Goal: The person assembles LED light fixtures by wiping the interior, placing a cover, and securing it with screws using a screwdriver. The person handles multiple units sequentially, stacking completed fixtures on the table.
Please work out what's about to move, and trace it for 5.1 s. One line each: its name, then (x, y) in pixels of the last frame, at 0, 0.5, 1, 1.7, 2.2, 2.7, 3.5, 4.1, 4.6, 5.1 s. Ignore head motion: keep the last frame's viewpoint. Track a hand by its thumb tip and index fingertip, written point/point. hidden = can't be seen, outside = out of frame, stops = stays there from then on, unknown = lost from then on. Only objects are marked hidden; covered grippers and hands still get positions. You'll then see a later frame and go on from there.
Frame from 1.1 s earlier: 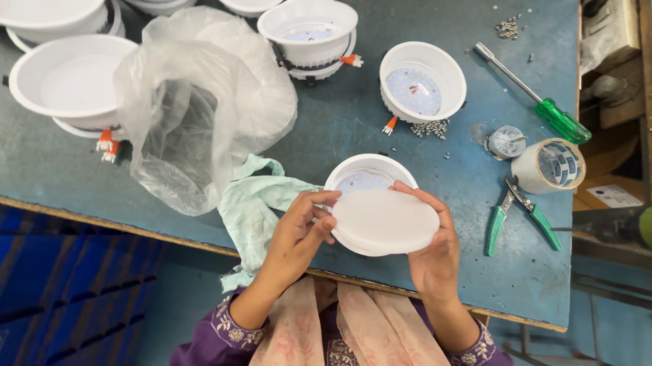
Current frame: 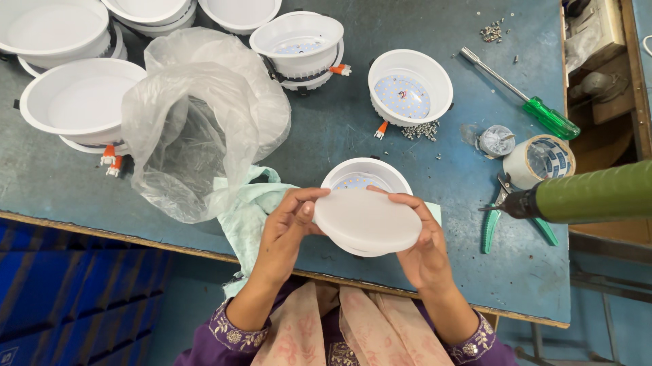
round white diffuser cover: (368, 221) (374, 198) (369, 203) (368, 209) (369, 210) (366, 210) hidden hidden hidden hidden
white LED fixture housing with black clips: (366, 199) (366, 199) (366, 199) (366, 199) (366, 199) (365, 206) (365, 195) (365, 225) stops
left hand: (309, 202)/(329, 191) (345, 224)/(336, 170) (335, 229)/(345, 195) (337, 264)/(345, 213) (341, 269)/(355, 227) (336, 204)/(323, 190) (339, 213)/(321, 174) (375, 232)/(381, 189) (365, 237)/(384, 190) (362, 231)/(382, 201)
right hand: (428, 239)/(391, 196) (395, 239)/(408, 201) (379, 250)/(397, 218) (384, 255)/(387, 228) (376, 267)/(381, 230) (399, 213)/(408, 192) (411, 218)/(423, 212) (365, 255)/(388, 207) (400, 208)/(413, 189) (397, 207)/(399, 203)

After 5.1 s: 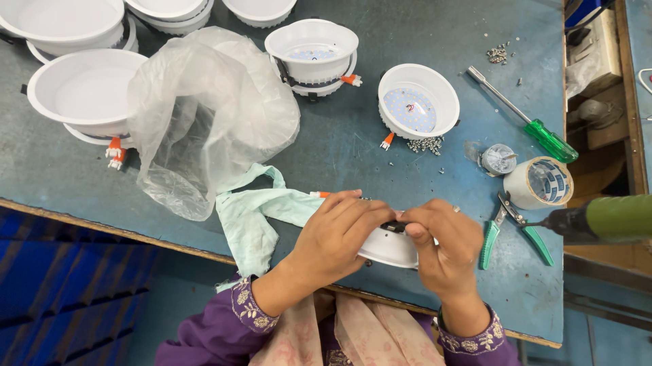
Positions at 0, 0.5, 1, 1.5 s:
right hand: (406, 220)/(406, 215) (404, 231)/(403, 223) (404, 232)/(404, 226) (401, 239)/(403, 225)

